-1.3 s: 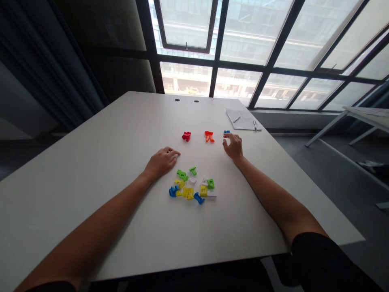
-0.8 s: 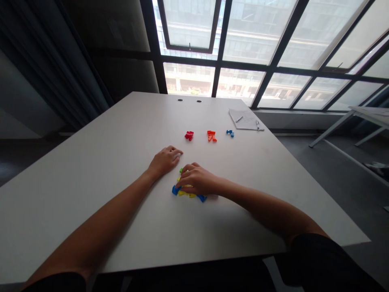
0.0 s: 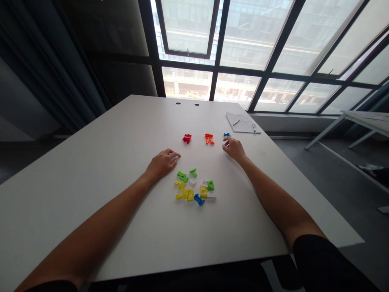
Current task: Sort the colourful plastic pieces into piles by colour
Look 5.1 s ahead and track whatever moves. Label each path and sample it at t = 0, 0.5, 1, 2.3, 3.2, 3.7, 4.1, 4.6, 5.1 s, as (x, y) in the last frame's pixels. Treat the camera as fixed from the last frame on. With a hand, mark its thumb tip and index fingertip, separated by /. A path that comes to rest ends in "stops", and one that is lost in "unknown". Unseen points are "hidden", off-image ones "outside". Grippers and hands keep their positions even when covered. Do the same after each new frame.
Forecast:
blue plastic piece: (199, 200) (199, 200) (199, 200) (199, 201) (231, 151) (234, 158) (228, 156) (233, 153) (232, 152)
right hand: (224, 146)/(222, 142) (232, 147)/(228, 146) (230, 144)/(227, 140) (201, 212)/(194, 200) (230, 153)/(231, 151) (233, 162)/(232, 161) (227, 161)/(227, 156) (232, 155)/(231, 152) (234, 154)/(232, 150)

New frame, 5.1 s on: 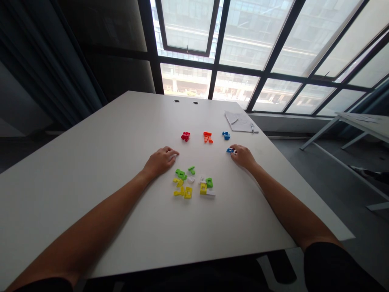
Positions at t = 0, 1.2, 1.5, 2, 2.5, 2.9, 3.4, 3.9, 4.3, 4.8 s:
blue plastic piece: (230, 151) (230, 137) stops
green square plastic piece: (209, 182) (209, 182) (209, 182) (209, 178) (214, 170) (212, 166) (184, 156) (177, 153) stops
right hand: (233, 153)/(230, 148) (220, 156)/(217, 154) (213, 182)/(209, 180) (210, 181)/(207, 179) (215, 173)/(212, 164) (213, 168)/(211, 160) (185, 159)/(181, 153) (188, 156)/(185, 154) (202, 168)/(199, 168) (194, 175)/(190, 169)

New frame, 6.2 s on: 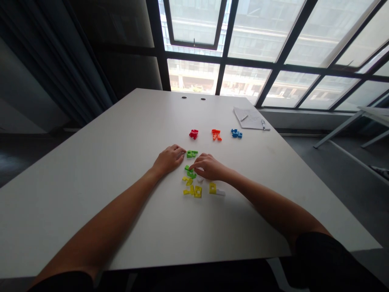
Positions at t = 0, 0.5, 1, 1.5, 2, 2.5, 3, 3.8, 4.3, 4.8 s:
green plastic piece: (189, 170) (191, 158) (192, 154) stops
green plastic piece: (192, 175) (192, 175) (192, 175) (192, 175) (193, 163) (195, 159) stops
white plastic piece: (211, 178) (211, 178) (211, 178) (211, 178) (211, 178) (211, 178) (209, 171) (246, 141) (244, 145) (244, 145)
right hand: (195, 170)/(189, 171) (193, 166)/(190, 161) (197, 160)/(192, 159) (199, 174)/(192, 180) (199, 167)/(191, 168) (202, 159)/(195, 160) (209, 178)/(203, 168) (243, 142)/(244, 142) (242, 146)/(244, 145) (222, 157)/(217, 153)

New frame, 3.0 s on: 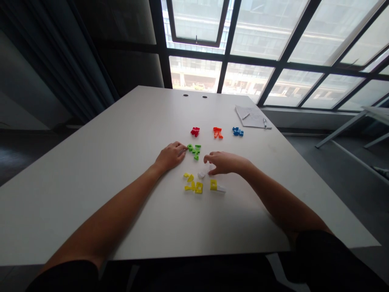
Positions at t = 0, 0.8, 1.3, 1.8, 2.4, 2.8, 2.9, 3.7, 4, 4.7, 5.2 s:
white plastic piece: (210, 168) (247, 139) (246, 143) stops
white plastic piece: (202, 175) (202, 175) (202, 175) (202, 175) (215, 153) (244, 147) (245, 149) (249, 147) hidden hidden hidden
white plastic piece: (221, 189) (221, 189) (221, 189) (221, 189) (221, 189) (221, 189) (221, 189) (221, 189) (221, 189) (228, 160) (248, 146)
right hand: (209, 175)/(204, 165) (244, 140)/(245, 140) (243, 144)/(245, 143) (223, 154)/(218, 150) (217, 156)/(213, 153) (242, 150)/(246, 146) (243, 153)/(245, 149) (249, 150)/(252, 145) (235, 157)/(238, 152) (229, 164)/(227, 161) (247, 149)/(249, 145)

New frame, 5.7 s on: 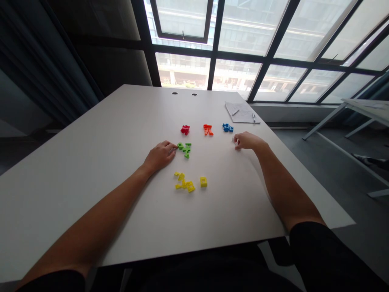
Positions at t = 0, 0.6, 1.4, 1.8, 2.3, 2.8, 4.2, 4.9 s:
yellow square plastic piece: (204, 182) (203, 179) (210, 143) stops
yellow plastic piece: (180, 176) (180, 176) (180, 176) (180, 175) (199, 156) (210, 148) stops
yellow plastic piece: (181, 186) (181, 186) (181, 186) (181, 186) (181, 186) (181, 186) (219, 145) (226, 146)
right hand: (237, 149)/(236, 144) (206, 188)/(199, 179) (207, 142)/(211, 134) (187, 174)/(178, 175) (203, 159)/(199, 156) (218, 144)/(216, 141) (221, 147)/(218, 145) (227, 151)/(225, 147)

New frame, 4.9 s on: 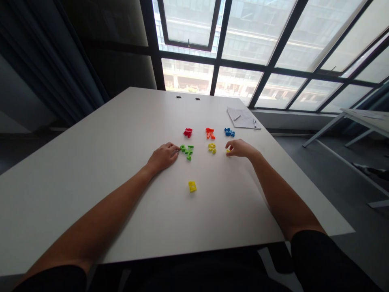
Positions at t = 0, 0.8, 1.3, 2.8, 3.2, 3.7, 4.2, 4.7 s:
yellow plastic piece: (228, 150) (220, 150) stops
yellow square plastic piece: (192, 187) (192, 187) (192, 187) (217, 155) stops
left hand: (178, 153)/(180, 150) (178, 153)/(180, 150) (178, 153)/(180, 150) (178, 153)/(180, 150) (178, 153)/(180, 151) (188, 168)/(190, 169) (198, 189)/(204, 169) unknown
right hand: (228, 155)/(227, 151) (221, 145)/(220, 145) (222, 145)/(221, 146) (221, 158)/(213, 154) (219, 154)/(223, 154) (222, 175)/(223, 178) (210, 201)/(206, 173) (210, 204)/(207, 175)

